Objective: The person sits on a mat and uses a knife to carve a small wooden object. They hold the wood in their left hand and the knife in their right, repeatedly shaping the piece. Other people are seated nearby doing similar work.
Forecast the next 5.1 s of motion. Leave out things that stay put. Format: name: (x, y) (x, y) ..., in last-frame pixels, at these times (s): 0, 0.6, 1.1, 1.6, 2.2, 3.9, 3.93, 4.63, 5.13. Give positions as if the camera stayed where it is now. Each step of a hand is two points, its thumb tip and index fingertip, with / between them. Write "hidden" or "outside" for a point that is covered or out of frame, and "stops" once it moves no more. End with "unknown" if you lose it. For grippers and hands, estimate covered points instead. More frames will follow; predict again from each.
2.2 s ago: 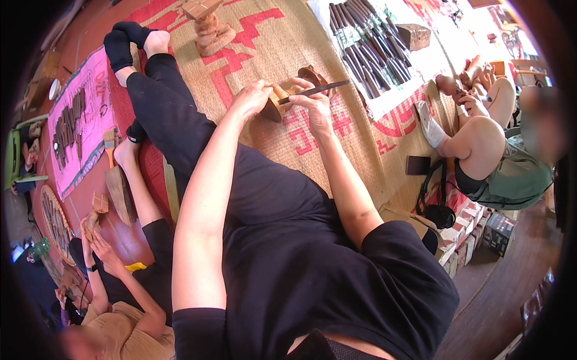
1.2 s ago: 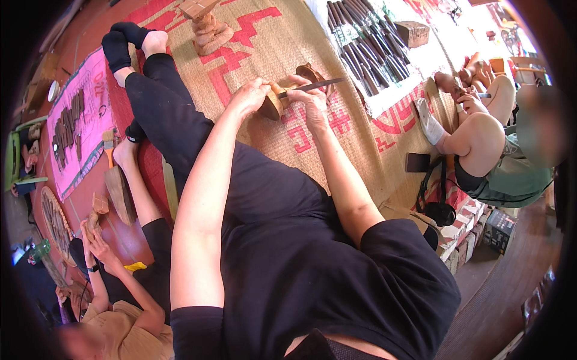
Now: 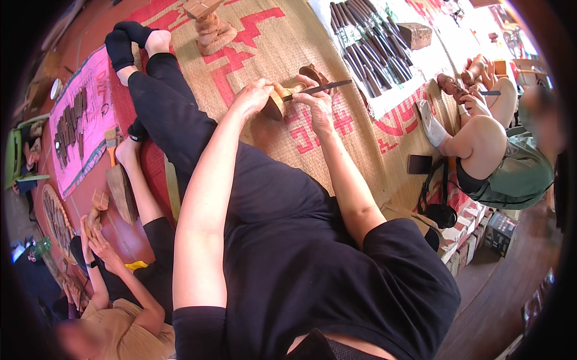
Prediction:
long flat metal carving knife: (316, 89) (317, 94) (321, 92) (314, 99) (319, 94) (306, 79) (305, 79) (306, 71) (298, 69)
left hand: (271, 88)/(269, 84) (271, 88)/(270, 84) (271, 87)/(270, 84) (271, 90)/(270, 87) (270, 89)/(269, 87) (273, 110)/(258, 89) (274, 112)/(257, 90) (282, 112)/(258, 92) (283, 113)/(260, 96)
right hand: (296, 98)/(297, 85) (297, 100)/(299, 86) (299, 99)/(302, 84) (295, 104)/(299, 86) (297, 101)/(299, 87) (289, 88)/(288, 77) (287, 88)/(287, 77) (289, 80)/(286, 72) (282, 79)/(280, 74)

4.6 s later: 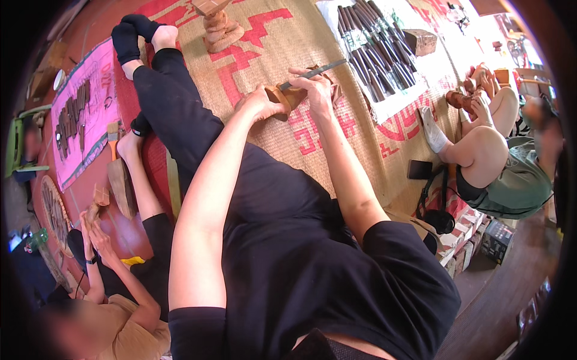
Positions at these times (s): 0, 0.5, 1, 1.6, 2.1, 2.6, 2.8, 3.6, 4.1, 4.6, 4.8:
long flat metal carving knife: (314, 73) (306, 70) (305, 65) (302, 64) (300, 68) (306, 65) (303, 67) (312, 70) (313, 73) stops
right hand: (296, 81)/(293, 73) (289, 79)/(287, 74) (289, 78)/(291, 81) (287, 74)/(289, 78) (288, 77)/(292, 85) (291, 80)/(296, 84) (289, 77)/(291, 83) (296, 81)/(295, 79) stops

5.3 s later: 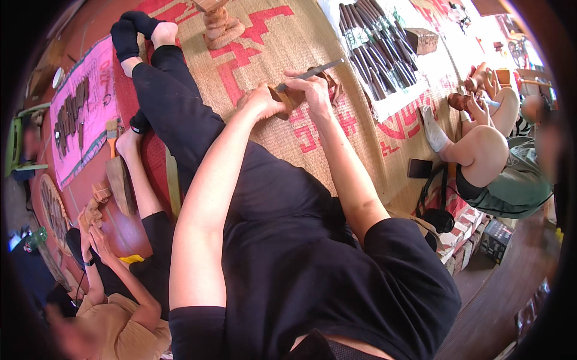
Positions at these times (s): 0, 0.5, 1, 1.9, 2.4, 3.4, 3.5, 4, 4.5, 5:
long flat metal carving knife: (311, 74) (310, 71) (315, 73) (315, 81) (320, 80) (317, 87) (322, 85) (323, 84) (325, 89) (327, 88)
left hand: (288, 113)/(267, 91) (288, 111)/(268, 92) (286, 112)/(266, 92) (281, 108)/(268, 94) (286, 108)/(269, 88) (272, 83)/(272, 85) (273, 82)/(274, 82) (272, 81)/(270, 84) (285, 83)/(285, 86) (286, 82)/(283, 84)
right hand: (293, 83)/(290, 76) (293, 80)/(291, 73) (298, 80)/(296, 74) (295, 87)/(293, 80) (300, 87)/(300, 80) (300, 93)/(298, 83) (302, 91)/(300, 81) (303, 92)/(302, 81) (309, 93)/(306, 79) (309, 90)/(309, 74)

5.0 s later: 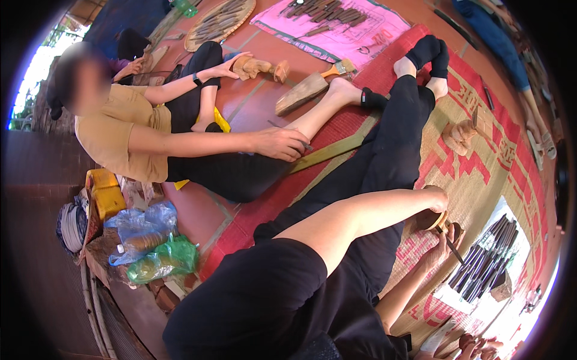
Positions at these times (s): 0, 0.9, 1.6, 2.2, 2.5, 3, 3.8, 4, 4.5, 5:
long flat metal carving knife: (450, 245) (453, 239) (461, 212) (464, 219) (462, 224) (463, 221) (465, 223) (465, 224) (463, 227) (461, 228)
carved wooden figurine with dark flat base: (438, 224) (440, 221) (441, 205) (442, 207) (442, 209) (441, 208) (443, 212) (444, 209) (444, 212) (447, 213)
left hand: (440, 210)/(437, 208) (433, 221)/(440, 197) (443, 183)/(438, 172) (436, 207)/(440, 173) (431, 214)/(438, 172) (429, 214)/(438, 170) (431, 213)/(440, 182) (438, 194)/(451, 176) (426, 201)/(448, 192) (429, 212)/(449, 189)
right hand: (445, 233)/(454, 226) (444, 228)/(452, 223) (453, 201)/(454, 199) (457, 209)/(457, 204) (456, 213)/(456, 209) (454, 212)/(455, 209) (454, 215)/(457, 211) (455, 215)/(458, 212) (454, 216)/(458, 212) (451, 217)/(455, 214)

